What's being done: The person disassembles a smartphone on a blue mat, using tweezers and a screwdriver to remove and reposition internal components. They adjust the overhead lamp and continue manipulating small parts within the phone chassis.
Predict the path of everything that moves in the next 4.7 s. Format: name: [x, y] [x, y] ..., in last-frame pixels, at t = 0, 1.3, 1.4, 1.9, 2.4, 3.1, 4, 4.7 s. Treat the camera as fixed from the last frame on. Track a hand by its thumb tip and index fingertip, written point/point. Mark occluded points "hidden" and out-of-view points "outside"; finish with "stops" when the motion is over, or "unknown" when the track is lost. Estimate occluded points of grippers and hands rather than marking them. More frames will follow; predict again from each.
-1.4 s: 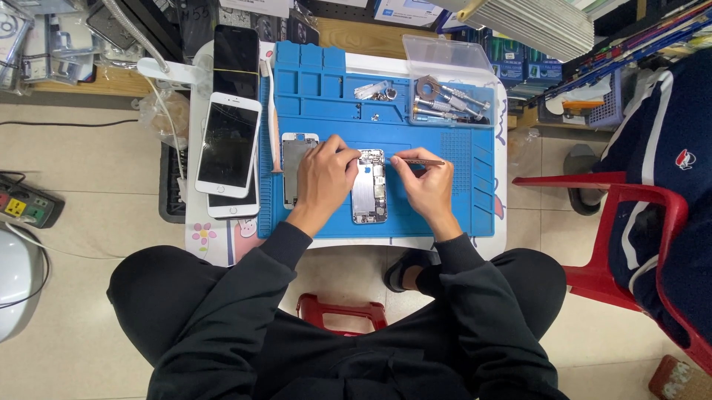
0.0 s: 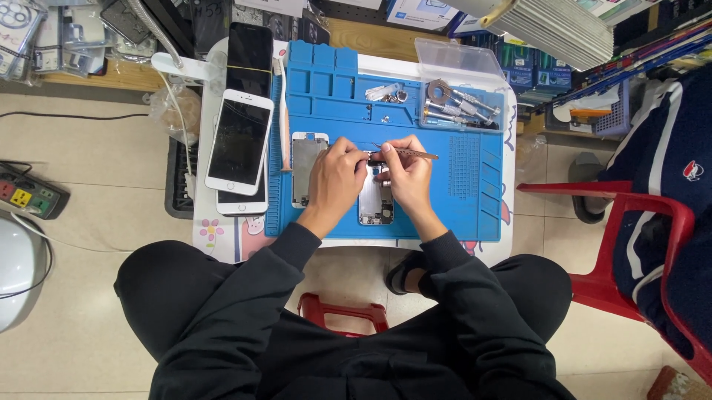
metal tweezers: [409, 152] [412, 155] [419, 154] [429, 159] [445, 173] [435, 200] [427, 202] [426, 200]
tiny metal phone component: hidden hidden [371, 159] [389, 162] [382, 164] [393, 168] stops
left hand: [361, 161]/[365, 160] [363, 162]/[365, 157] [363, 162]/[366, 155] [379, 162]/[384, 161] [374, 162]/[378, 162] [388, 173]/[393, 165] stops
right hand: [384, 144]/[386, 146] [387, 146]/[389, 147] [392, 146]/[393, 148] [398, 157]/[397, 161] [419, 171]/[421, 165] [404, 183]/[403, 183] [401, 184]/[395, 188] [399, 183]/[392, 187]

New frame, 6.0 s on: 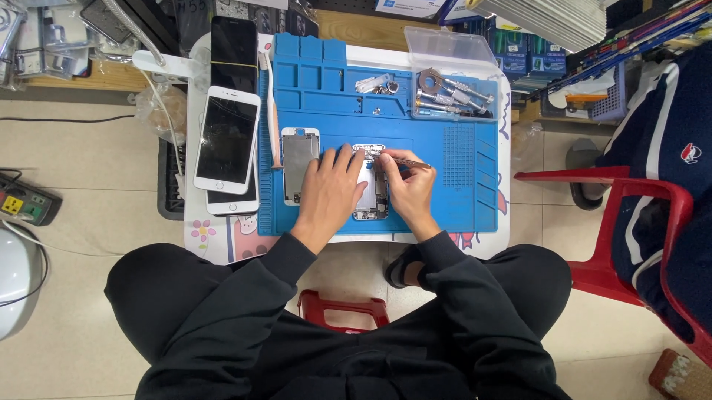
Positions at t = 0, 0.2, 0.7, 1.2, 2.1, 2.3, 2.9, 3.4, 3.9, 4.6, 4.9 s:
metal tweezers: [403, 161] [401, 161] [398, 161] [397, 161] [397, 162] [397, 162] [400, 161] [389, 142] [387, 149] [381, 151] [388, 151]
right hand: [382, 155]/[379, 153] [383, 156]/[379, 154] [380, 156]/[377, 154] [380, 156]/[376, 155] [380, 156]/[376, 155] [379, 156]/[376, 155] [381, 156]/[377, 155] [375, 138]/[376, 136] [371, 142]/[367, 140] [369, 144]/[364, 142] [374, 144]/[370, 142]

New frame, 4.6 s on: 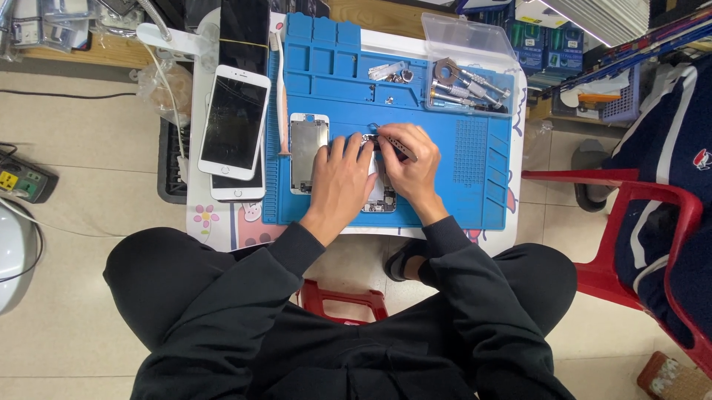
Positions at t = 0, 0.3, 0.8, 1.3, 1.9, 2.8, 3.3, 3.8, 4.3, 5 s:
metal tweezers: [394, 142] [401, 143] [398, 145] [394, 149] [392, 150] [393, 148] [392, 146] [399, 137] [397, 139] [404, 164]
right hand: [381, 135]/[376, 132] [386, 135]/[383, 132] [382, 137]/[378, 136] [379, 139]/[373, 139] [379, 139]/[373, 144] [384, 136]/[376, 142] [381, 136]/[376, 137] [385, 131]/[382, 129] [382, 133]/[381, 130] [390, 154]/[387, 150]

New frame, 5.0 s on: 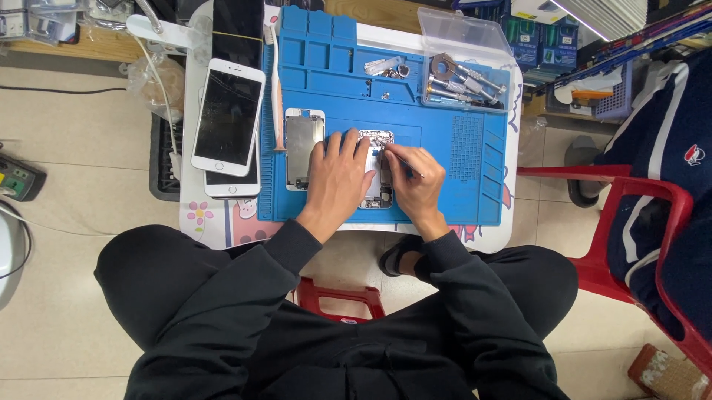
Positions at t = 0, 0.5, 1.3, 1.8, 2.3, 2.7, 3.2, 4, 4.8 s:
metal tweezers: [400, 160] [396, 161] [394, 162] [394, 162] [393, 163] [393, 164] [397, 163] [424, 154] [424, 163]
right hand: [387, 150]/[383, 145] [383, 152]/[379, 147] [382, 152]/[379, 150] [382, 153]/[378, 151] [382, 152]/[378, 150] [382, 153]/[378, 151] [383, 151]/[381, 148] [412, 183]/[416, 155] [480, 92]/[481, 88]

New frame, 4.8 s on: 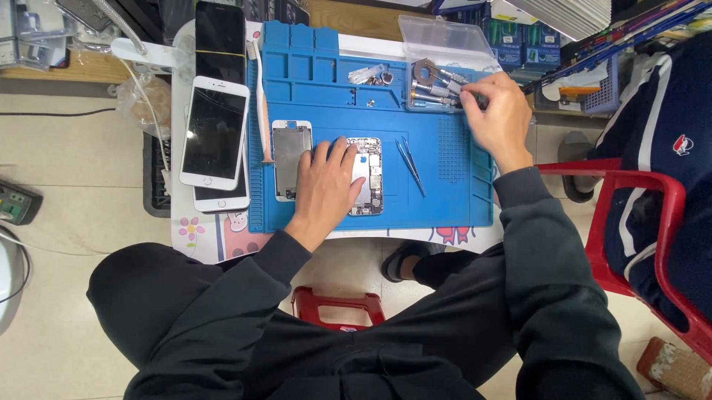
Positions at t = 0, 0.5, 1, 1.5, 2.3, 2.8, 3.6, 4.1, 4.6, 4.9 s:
silver precision screwdriver: [461, 90] [467, 86] [415, 135] [415, 122] [396, 128] [383, 132] [380, 133] stops
right hand: [464, 94]/[465, 91] [469, 94]/[472, 84] [412, 135]/[413, 132] [404, 126]/[408, 119] [385, 131]/[384, 127] [375, 136]/[376, 132] [373, 139]/[375, 131] stops

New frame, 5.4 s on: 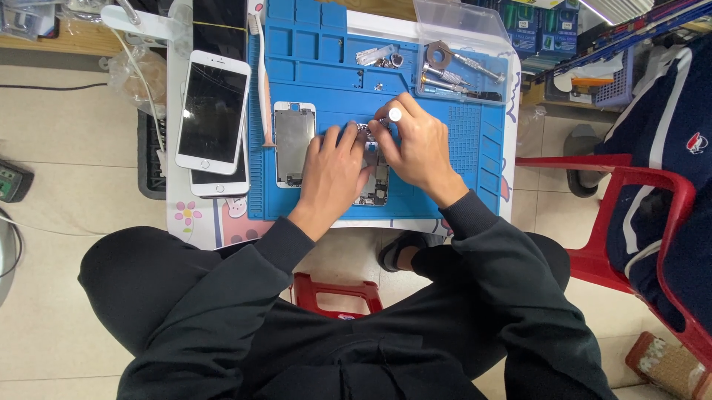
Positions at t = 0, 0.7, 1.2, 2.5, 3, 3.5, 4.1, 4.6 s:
silver precision screwdriver: [386, 120] [381, 121] [374, 117] [377, 114] [377, 112] [379, 110] [377, 113] [461, 107]
right hand: [372, 120]/[377, 119] [366, 120]/[373, 106] [370, 114]/[370, 112] [376, 107]/[372, 105] [373, 109]/[372, 99] [375, 107]/[371, 94] [379, 110]/[371, 101] [463, 91]/[466, 86]

